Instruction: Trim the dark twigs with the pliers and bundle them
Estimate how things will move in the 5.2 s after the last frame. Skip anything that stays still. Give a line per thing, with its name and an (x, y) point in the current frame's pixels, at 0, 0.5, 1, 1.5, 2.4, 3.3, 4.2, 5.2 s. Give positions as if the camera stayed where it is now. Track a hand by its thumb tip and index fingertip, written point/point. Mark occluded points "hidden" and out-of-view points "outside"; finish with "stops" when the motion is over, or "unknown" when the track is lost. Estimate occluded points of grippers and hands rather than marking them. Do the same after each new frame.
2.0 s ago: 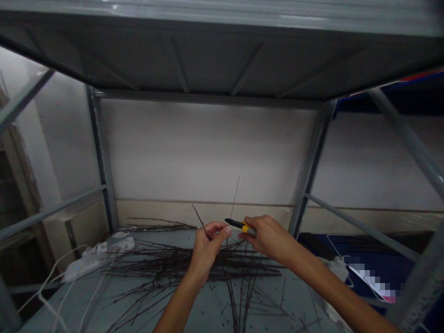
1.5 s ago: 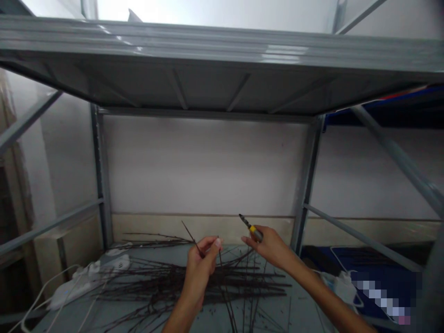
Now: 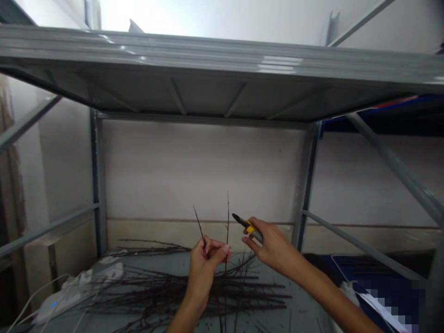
yellow and black pliers: (249, 228) (251, 216) (254, 215) (256, 215) (254, 216) (249, 217) (250, 217) (257, 230)
small bunch of dark twigs: (220, 268) (222, 274) (223, 275) (222, 277) (222, 276) (219, 276) (218, 278) (211, 286)
left hand: (226, 246)/(213, 254) (229, 251)/(217, 260) (231, 253)/(214, 263) (229, 255)/(212, 265) (229, 256)/(212, 266) (227, 254)/(210, 264) (226, 255)/(209, 266) (210, 251)/(194, 266)
right hand: (246, 238)/(245, 232) (255, 225)/(252, 219) (259, 225)/(255, 219) (254, 224)/(259, 220) (253, 225)/(256, 220) (246, 233)/(254, 231) (248, 230)/(257, 229) (248, 236)/(258, 243)

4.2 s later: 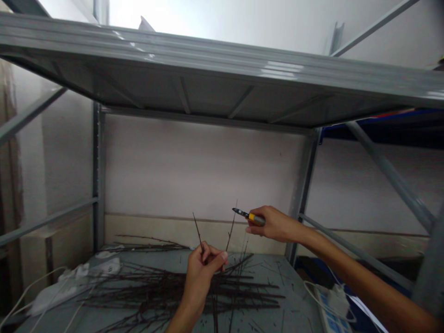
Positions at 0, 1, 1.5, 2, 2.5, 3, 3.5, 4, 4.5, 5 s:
yellow and black pliers: (250, 217) (255, 231) (257, 236) (246, 253) (247, 246) (244, 246) (252, 235) (251, 254) (257, 258) (259, 272)
small bunch of dark twigs: (217, 275) (212, 282) (213, 278) (227, 276) (225, 281) (224, 276) (221, 278) (222, 280) (220, 284) (229, 268)
left hand: (226, 253)/(208, 263) (211, 248)/(195, 261) (214, 238)/(210, 232) (234, 244)/(236, 248) (233, 247)/(235, 250) (234, 248)/(236, 252) (227, 245)/(230, 243) (225, 247)/(226, 237) (229, 250)/(230, 247) (228, 235)/(227, 241)
right hand: (248, 230)/(256, 229) (246, 236)/(256, 243) (242, 242)/(248, 244) (232, 266)/(236, 264) (251, 255)/(249, 247) (246, 254)/(247, 250) (244, 243)/(253, 249) (245, 265)/(249, 266) (249, 267)/(250, 267) (245, 281)/(249, 282)

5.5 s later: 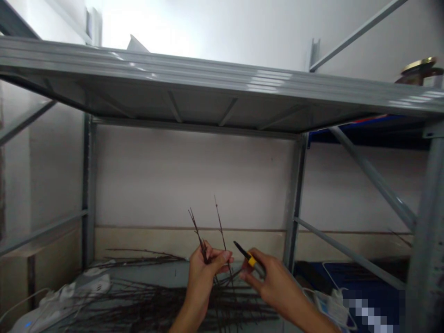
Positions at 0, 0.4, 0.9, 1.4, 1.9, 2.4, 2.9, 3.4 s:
yellow and black pliers: (250, 260) (252, 220) (251, 220) (252, 222) (253, 222) (253, 222) (245, 220) (256, 258)
small bunch of dark twigs: (219, 279) (222, 286) (221, 289) (222, 291) (221, 290) (220, 290) (218, 287) (208, 287)
left hand: (227, 250)/(211, 258) (234, 260)/(215, 265) (235, 263)/(215, 269) (235, 265)/(215, 270) (236, 265)/(215, 270) (236, 266)/(215, 271) (232, 263)/(213, 269) (206, 245)/(193, 256)
right hand: (244, 273)/(246, 268) (254, 232)/(253, 221) (254, 235)/(251, 221) (256, 235)/(253, 225) (256, 236)/(252, 224) (253, 233)/(256, 228) (245, 230)/(250, 234) (245, 263)/(247, 272)

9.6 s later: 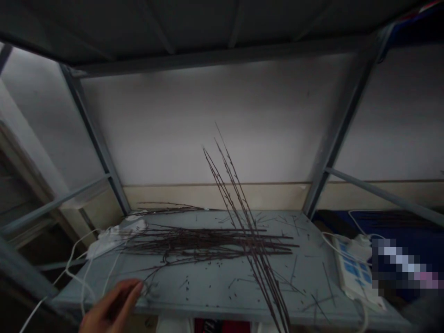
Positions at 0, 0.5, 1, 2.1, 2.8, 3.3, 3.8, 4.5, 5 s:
yellow and black pliers: hidden hidden hidden (252, 299) (251, 284) (250, 280) (250, 277) (253, 282) (253, 281)
small bunch of dark twigs: hidden hidden (220, 252) (222, 259) (225, 266) (224, 260) (223, 263) (221, 266) (221, 261)

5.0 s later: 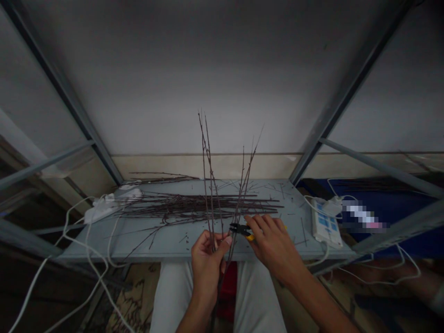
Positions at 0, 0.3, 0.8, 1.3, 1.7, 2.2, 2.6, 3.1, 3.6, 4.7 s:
yellow and black pliers: (248, 232) (246, 234) (244, 233) (247, 221) (247, 221) (243, 229) (241, 232) stops
small bunch of dark twigs: (221, 217) (221, 216) (218, 217) (218, 218) (220, 227) (219, 223) (222, 217) (222, 212) (220, 208) (216, 215)
left hand: (230, 236)/(223, 243) (229, 240)/(221, 246) (224, 234)/(216, 242) (223, 239)/(214, 246) (219, 242)/(212, 244) (223, 237)/(216, 237) (225, 228)/(213, 233) (224, 214)/(215, 219) (221, 209)/(211, 215) (208, 203)/(204, 202)
right hand: (252, 235)/(245, 218) (250, 235)/(242, 219) (246, 233)/(243, 235) (228, 227)/(234, 225) (230, 227)/(235, 226) (227, 234)/(232, 235) (227, 236)/(228, 231) (227, 236)/(228, 232) (227, 242)/(228, 237) (226, 239)/(229, 239)

